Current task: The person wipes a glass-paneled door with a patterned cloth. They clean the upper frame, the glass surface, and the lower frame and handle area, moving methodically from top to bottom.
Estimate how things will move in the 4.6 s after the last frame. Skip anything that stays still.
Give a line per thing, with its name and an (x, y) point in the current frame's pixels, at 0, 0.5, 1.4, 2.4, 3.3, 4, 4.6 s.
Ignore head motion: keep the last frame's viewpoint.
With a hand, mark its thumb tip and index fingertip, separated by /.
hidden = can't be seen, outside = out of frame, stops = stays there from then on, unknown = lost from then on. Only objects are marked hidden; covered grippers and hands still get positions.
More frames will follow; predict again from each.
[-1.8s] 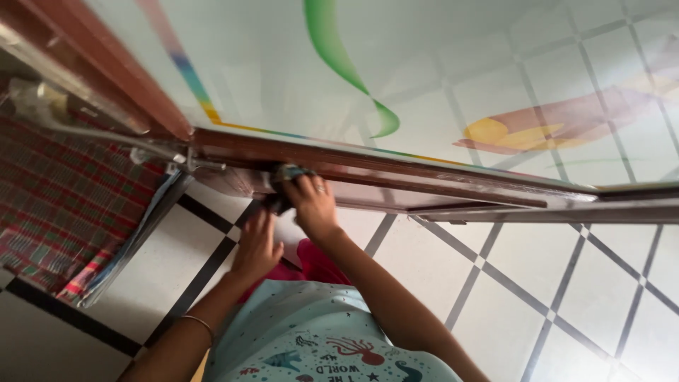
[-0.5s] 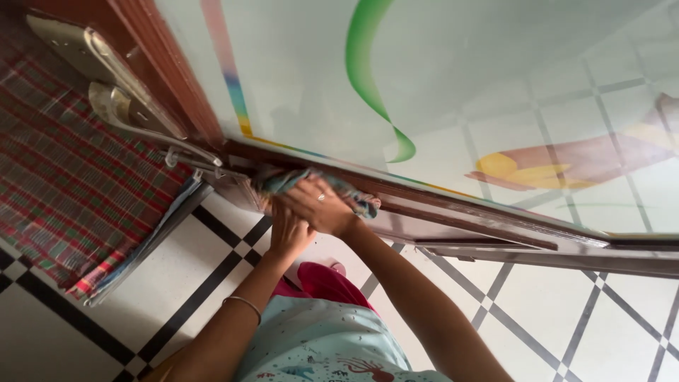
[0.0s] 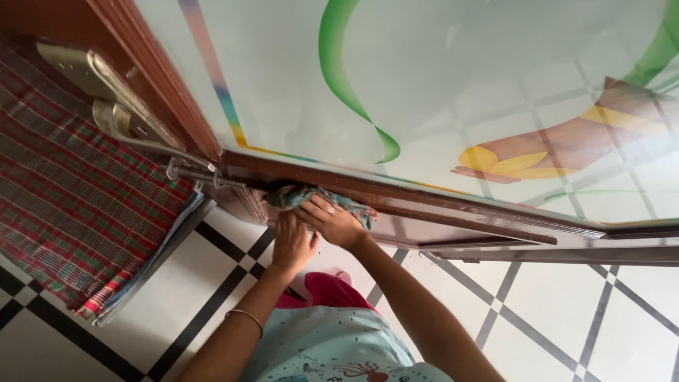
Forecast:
blue patterned cloth: (324, 202) (349, 208) (277, 199) (211, 247) (249, 218) (210, 193) (213, 203)
left hand: (317, 233)/(299, 220) (338, 247)/(337, 223) (249, 225)/(231, 194) (200, 224)/(203, 207) (226, 219)/(221, 199) (221, 198)/(220, 197) (175, 186)/(177, 164)
right hand: (314, 224)/(295, 209) (357, 231)/(346, 216) (247, 211)/(231, 190) (225, 231)/(226, 217) (213, 220)/(201, 202) (203, 201)/(201, 206) (215, 172)/(240, 158)

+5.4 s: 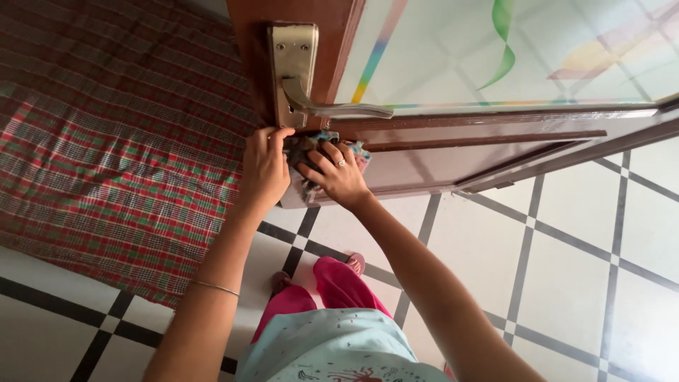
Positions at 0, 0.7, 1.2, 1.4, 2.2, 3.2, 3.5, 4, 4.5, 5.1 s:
blue patterned cloth: (324, 157) (332, 161) (332, 165) (339, 165) (353, 173) (494, 159) (526, 160) (536, 153) (433, 165) (481, 162)
left hand: (284, 155)/(289, 129) (283, 155)/(290, 129) (284, 151)/(291, 128) (282, 151)/(291, 126) (301, 162)/(292, 131) (420, 190)/(407, 149) (415, 193)/(406, 151) (416, 191)/(402, 151) (422, 191)/(409, 150) (422, 191)/(407, 148)
right hand: (316, 174)/(300, 164) (323, 160)/(309, 143) (337, 158)/(327, 137) (345, 157)/(333, 134) (368, 172)/(360, 152) (502, 164)/(512, 144) (561, 158)/(561, 140) (543, 157)/(568, 140) (430, 175)/(428, 158) (507, 161)/(523, 145)

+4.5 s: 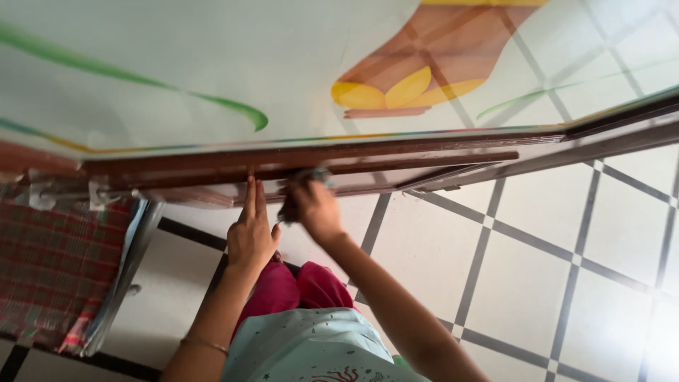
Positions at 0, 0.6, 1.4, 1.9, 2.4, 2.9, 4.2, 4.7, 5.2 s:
blue patterned cloth: (302, 191) (366, 185) (431, 171) (464, 172) (540, 140) (522, 148) (446, 167) (431, 190) (421, 183)
left hand: (279, 225)/(255, 180) (275, 227)/(251, 178) (303, 217)/(276, 181) (296, 294)/(299, 293) (345, 247)/(350, 223) (422, 191)/(444, 162) (458, 159)/(459, 155) unknown
right hand: (300, 203)/(294, 184) (397, 184)/(410, 167) (478, 161)/(495, 150) (494, 159)/(506, 159) (562, 119)/(589, 117) (503, 148)/(524, 139) (435, 164)/(451, 156) (439, 184)/(439, 178) (422, 180)/(436, 174)

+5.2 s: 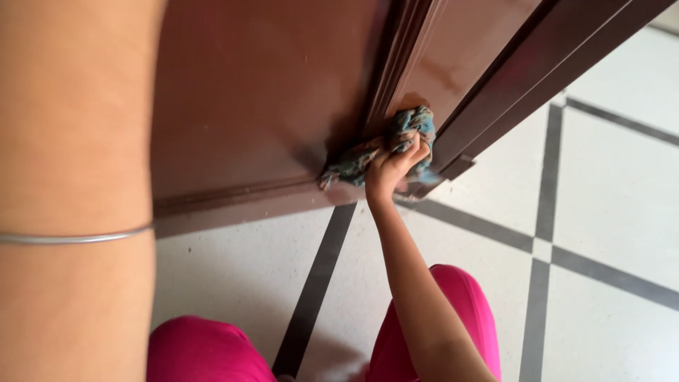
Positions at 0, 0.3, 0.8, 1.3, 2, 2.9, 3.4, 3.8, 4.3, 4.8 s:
blue patterned cloth: (387, 151) (370, 177) (348, 199) (360, 203) (393, 173) (265, 209) (316, 203) (252, 216) (300, 213) (252, 225)
left hand: (267, 28)/outside (305, 122)/(257, 68) (303, 184)/(265, 144) (284, 201)/(253, 156) (263, 204)/(237, 161) (258, 207)/(232, 161) (269, 256)/(257, 215) (247, 225)/(222, 175) (234, 236)/(202, 193) (232, 194)/(202, 159)
right hand: (390, 147)/(413, 126) (383, 170)/(411, 155) (363, 188)/(368, 184) (390, 184)/(382, 186) (386, 176)/(408, 171) (281, 194)/(279, 190) (333, 189)/(346, 190) (265, 202)/(263, 197) (329, 184)/(318, 183) (270, 205)/(266, 205)

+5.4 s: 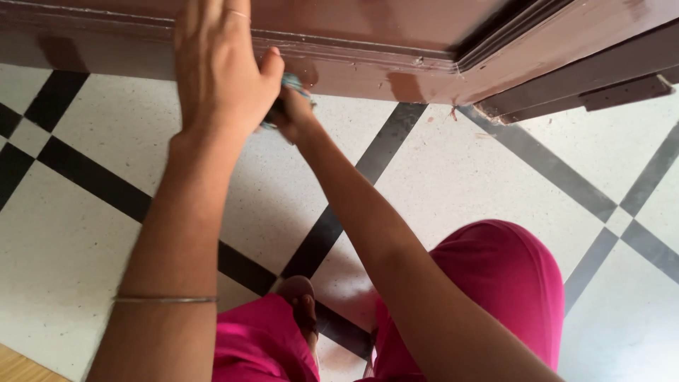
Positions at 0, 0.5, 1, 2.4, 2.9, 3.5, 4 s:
blue patterned cloth: (282, 98) (346, 109) (172, 99) (302, 106) (228, 111) (254, 95) (208, 98)
left hand: (269, 49)/outside (219, 57)/outside (236, 42)/outside (123, 34)/outside (108, 48)/outside (84, 92)/(79, 35) (91, 125)/(72, 68)
right hand: (273, 86)/(262, 83) (414, 85)/(400, 78) (252, 47)/(251, 30) (331, 89)/(344, 84) (188, 89)/(194, 82) (218, 77)/(251, 64) (207, 103)/(219, 75)

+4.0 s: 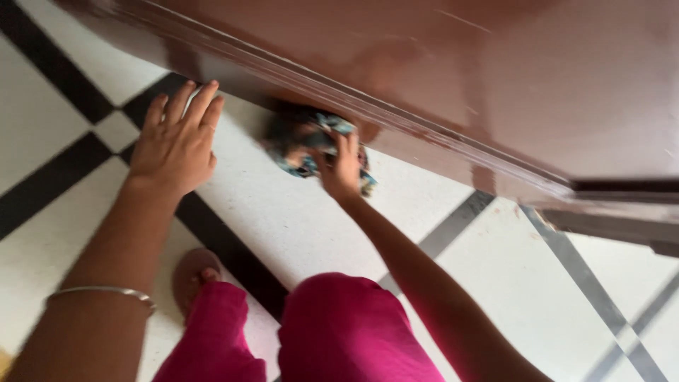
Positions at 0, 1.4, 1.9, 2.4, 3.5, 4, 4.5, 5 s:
blue patterned cloth: (313, 145) (149, 58) outside outside outside hidden outside hidden
left hand: (211, 153)/(218, 96) (101, 54)/outside (54, 64)/outside (34, 12)/outside outside outside outside outside
right hand: (311, 151)/(331, 128) (161, 89)/(114, 46) (142, 65)/(109, 46) outside outside outside outside outside

